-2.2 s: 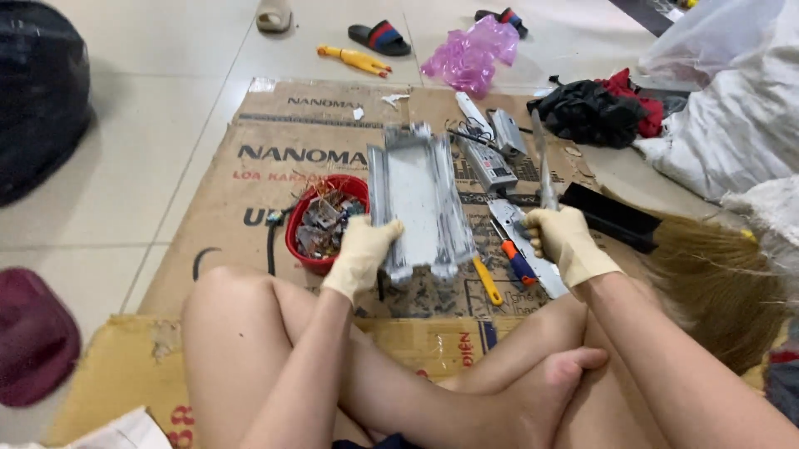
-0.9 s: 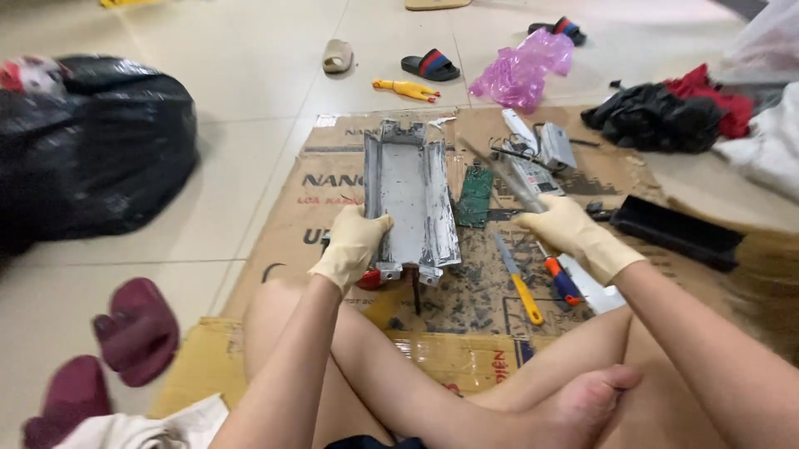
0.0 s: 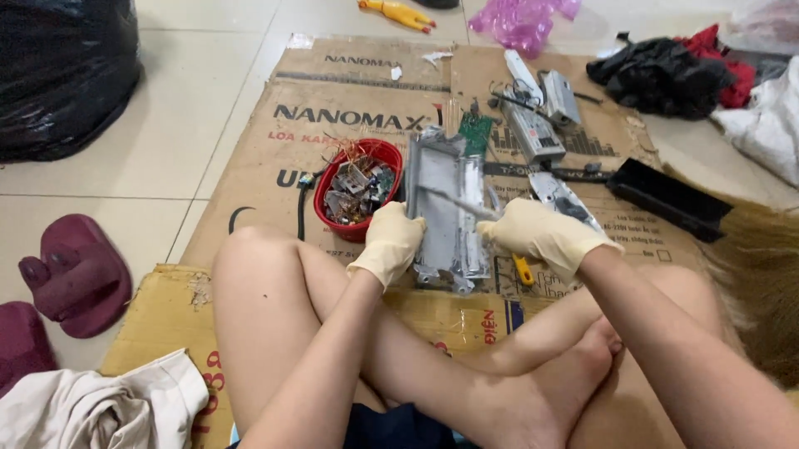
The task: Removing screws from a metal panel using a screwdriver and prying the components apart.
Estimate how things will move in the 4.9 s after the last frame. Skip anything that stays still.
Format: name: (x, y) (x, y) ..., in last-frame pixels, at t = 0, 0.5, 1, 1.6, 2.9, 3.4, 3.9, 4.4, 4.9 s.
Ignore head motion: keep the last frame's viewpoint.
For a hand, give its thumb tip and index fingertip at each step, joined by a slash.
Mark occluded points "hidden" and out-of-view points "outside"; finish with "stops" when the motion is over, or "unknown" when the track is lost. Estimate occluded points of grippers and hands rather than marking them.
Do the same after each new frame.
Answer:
gray metal casing panel: (446, 210) (469, 221) (473, 207) (467, 197) (464, 215) (463, 215) (466, 214) (468, 199) (469, 182)
gray all-metal knife: (468, 207) (500, 218) (490, 205) (481, 213) (472, 193) (480, 218) (488, 226) (493, 206) (487, 178)
left hand: (424, 221)/(414, 215) (446, 228)/(439, 230) (444, 210)/(430, 217) (439, 193)/(433, 216) (445, 229)/(430, 218) (445, 230)/(430, 219) (440, 240)/(427, 238) (453, 220)/(435, 215) (456, 202)/(440, 197)
right hand: (489, 231)/(509, 246) (515, 254)/(522, 259) (491, 231)/(500, 208) (493, 245)/(491, 220) (478, 213)/(475, 200) (498, 249)/(483, 231) (493, 253)/(494, 227) (497, 234)/(503, 209) (494, 207)/(497, 181)

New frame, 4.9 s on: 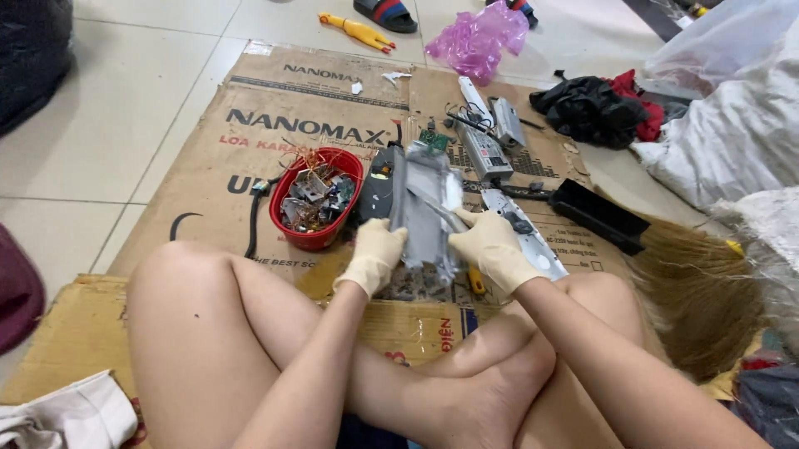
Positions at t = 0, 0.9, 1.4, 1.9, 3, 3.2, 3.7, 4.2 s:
gray metal casing panel: (427, 215) (439, 217) (429, 206) (441, 203) (424, 234) (428, 236) (399, 237) (405, 232)
gray all-metal knife: (443, 212) (469, 184) (466, 184) (479, 176) (492, 198) (485, 190) (483, 208) (483, 230)
left hand: (413, 234)/(399, 227) (420, 231)/(412, 222) (403, 219)/(391, 207) (416, 215)/(417, 213) (400, 242)/(393, 239) (398, 242)/(391, 238) (367, 253)/(358, 248) (381, 259)/(356, 271)
right hand: (449, 242)/(454, 215) (464, 213)/(467, 194) (468, 204)/(466, 199) (475, 197)/(478, 200) (465, 221)/(474, 206) (464, 229)/(468, 222) (476, 235)/(481, 226) (479, 257)/(470, 254)

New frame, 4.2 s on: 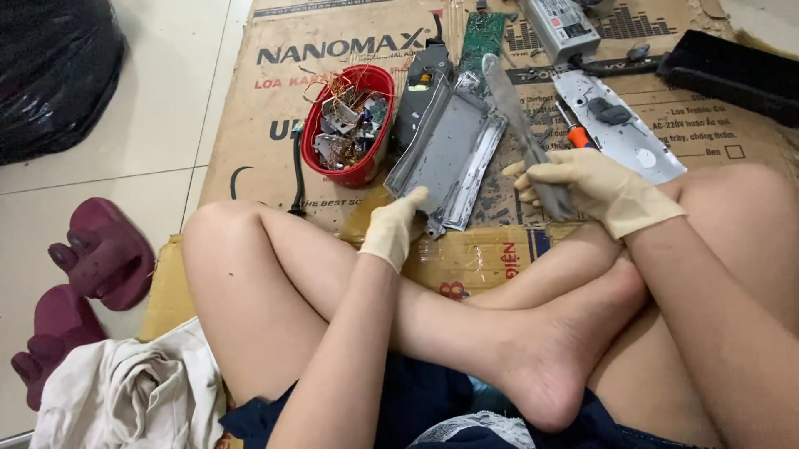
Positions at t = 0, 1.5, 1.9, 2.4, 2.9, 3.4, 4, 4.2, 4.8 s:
gray metal casing panel: (447, 156) (454, 114) (470, 158) (494, 204) (522, 217) (500, 229) (506, 225) (503, 228) (499, 240)
gray all-metal knife: (524, 135) (658, 109) (581, 119) (506, 129) stops
orange and blue screwdriver: (577, 135) (577, 135) (577, 135) (577, 135) (609, 118) (594, 123) (600, 109) (590, 138) (387, 186)
left hand: (424, 190)/(403, 206) (363, 152)/(367, 155) (367, 150)/(365, 166) (406, 159)/(406, 182) (436, 119)/(425, 148) (425, 146)/(421, 162) (450, 212)/(445, 216) (461, 209)/(440, 204) (464, 203)/(451, 208)
right hand: (531, 169)/(521, 168) (638, 115)/(614, 129) (574, 135)/(563, 144) (563, 167)/(585, 157) (551, 169)/(574, 176) (582, 140)/(578, 153) (578, 114)/(552, 112) (535, 164)/(529, 160) (463, 198)/(469, 204)

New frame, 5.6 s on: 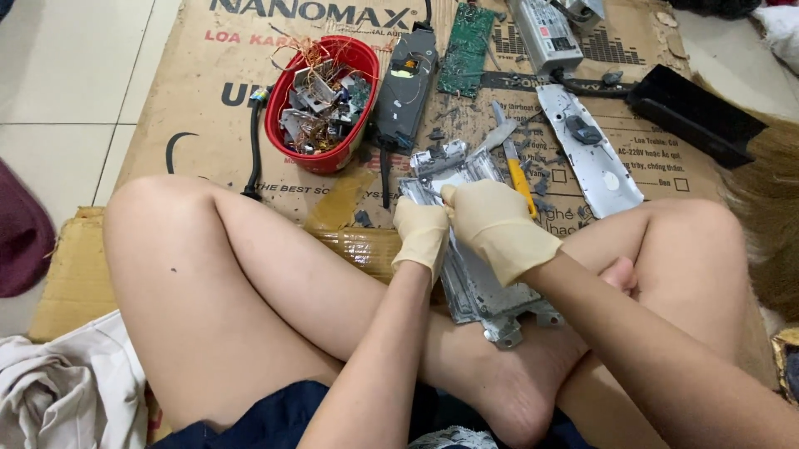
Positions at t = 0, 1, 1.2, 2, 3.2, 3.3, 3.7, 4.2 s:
orange and blue screwdriver: (441, 196) (438, 186) (432, 184) (428, 158) (406, 154) (414, 155) (400, 179) (414, 193)
left hand: (439, 207)/(425, 206) (434, 206)/(421, 208) (427, 210)/(420, 208) (417, 218)/(405, 215) (416, 213)/(400, 214) (415, 213)/(399, 212) (418, 215)/(405, 213) (419, 202)/(409, 209)
right hand: (444, 201)/(460, 214) (452, 190)/(456, 198) (447, 182)/(447, 194) (432, 168)/(429, 166) (420, 160)/(422, 154) (419, 169)/(426, 163) (400, 179)/(398, 180) (426, 193)/(433, 201)

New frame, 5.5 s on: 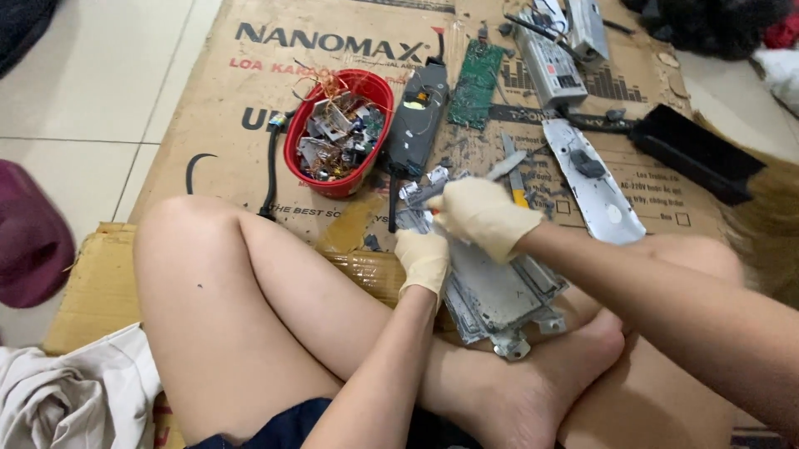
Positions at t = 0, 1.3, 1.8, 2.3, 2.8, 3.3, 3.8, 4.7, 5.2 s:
gray metal casing panel: (484, 268) (499, 243) (466, 170) (445, 177) (476, 170) (472, 173) (454, 203) (426, 203) (429, 206)
orange and blue screwdriver: (436, 211) (578, 226) (619, 255) (702, 311) (702, 311) (702, 311) (702, 311) (655, 249) (605, 243)
left hand: (435, 228)/(420, 236) (434, 248)/(436, 239) (419, 165)/(383, 160) (406, 177)/(374, 185) (428, 177)/(413, 186) (325, 136)/(371, 150) (385, 206)/(377, 205) (386, 211)/(350, 206) (380, 225)/(359, 215)
right hand: (436, 223)/(442, 218) (546, 204)/(560, 214) (609, 191)/(569, 204) (554, 228)/(541, 221) (551, 232)/(556, 212) (576, 228)/(580, 208) (587, 213)/(560, 217) (555, 217)/(550, 226) (529, 227)/(530, 224)

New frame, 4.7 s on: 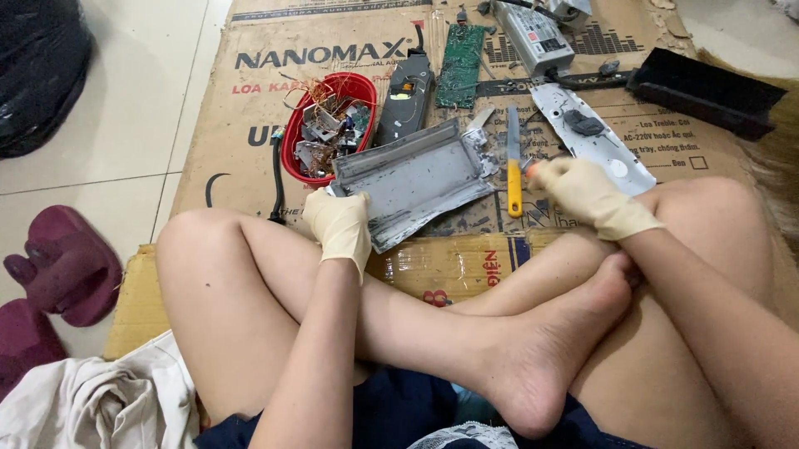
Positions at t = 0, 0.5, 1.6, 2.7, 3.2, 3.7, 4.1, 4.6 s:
orange and blue screwdriver: (534, 171) (491, 174) (460, 156) (418, 141) (414, 116) (459, 125) (474, 121) (456, 108)
left hand: (374, 197)/(343, 198) (367, 210)/(351, 205) (364, 208)/(348, 212) (368, 202)/(346, 213) (367, 205)/(348, 214) stops
right hand: (535, 173)/(537, 184) (511, 189)/(515, 186) (496, 181)/(514, 191) (474, 172)/(479, 185) (486, 164)/(492, 169) (496, 157)/(513, 176) (503, 147)/(521, 161) (492, 148)/(511, 158)

